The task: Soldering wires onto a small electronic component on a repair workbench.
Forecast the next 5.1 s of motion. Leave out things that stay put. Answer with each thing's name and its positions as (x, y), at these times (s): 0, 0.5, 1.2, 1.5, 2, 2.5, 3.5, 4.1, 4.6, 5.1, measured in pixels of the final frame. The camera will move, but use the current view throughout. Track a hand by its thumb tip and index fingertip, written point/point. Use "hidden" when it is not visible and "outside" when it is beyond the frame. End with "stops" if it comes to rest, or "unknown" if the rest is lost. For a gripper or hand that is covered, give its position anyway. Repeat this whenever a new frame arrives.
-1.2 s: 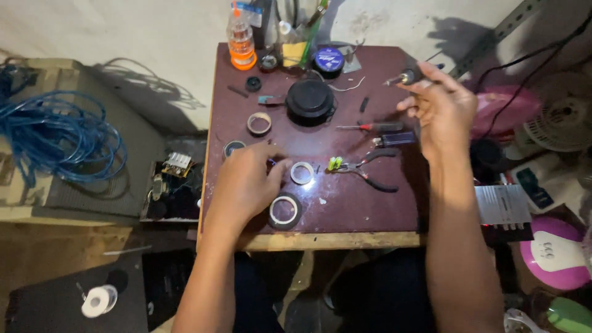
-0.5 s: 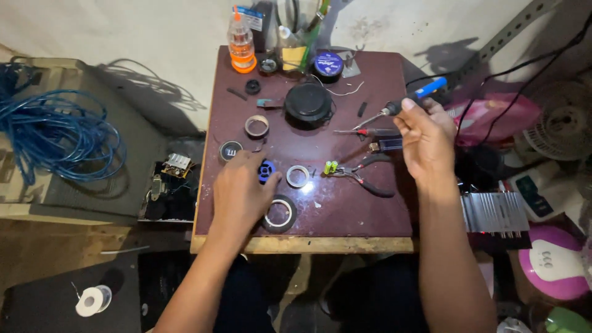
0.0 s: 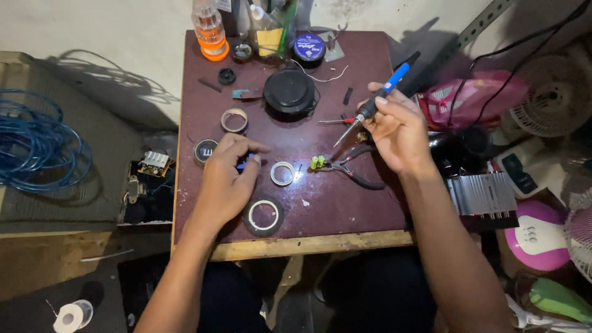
blue and black soldering iron: (372, 105) (362, 103) (355, 105) (350, 106) (345, 109) stops
blue spool of solder wire: (243, 163) (255, 134) (276, 137) stops
left hand: (255, 159)/(269, 151) (277, 142)/(280, 150) (300, 136)/(306, 137) (301, 138)/(306, 142) stops
right hand: (376, 101)/(370, 86) (370, 94)/(360, 80) (362, 91)/(353, 89) (355, 95)/(348, 93) (347, 99)/(345, 95) (345, 100)/(341, 97) (350, 96)/(345, 93) (349, 96)/(343, 94) stops

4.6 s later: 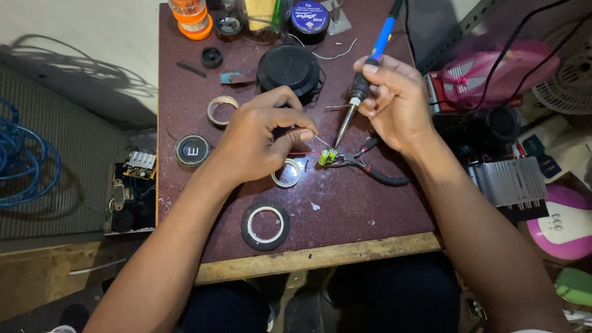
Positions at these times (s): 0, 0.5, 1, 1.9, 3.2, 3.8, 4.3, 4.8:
blue spool of solder wire: (278, 132) (279, 132) (279, 132) (279, 132) (278, 130) (273, 122) (261, 128) (249, 134)
left hand: (309, 131)/(316, 134) (308, 130)/(317, 133) (309, 131)/(316, 134) (311, 131)/(317, 134) (306, 129)/(316, 132) (301, 120)/(306, 117) (293, 145)/(305, 126) (334, 174)/(329, 149)

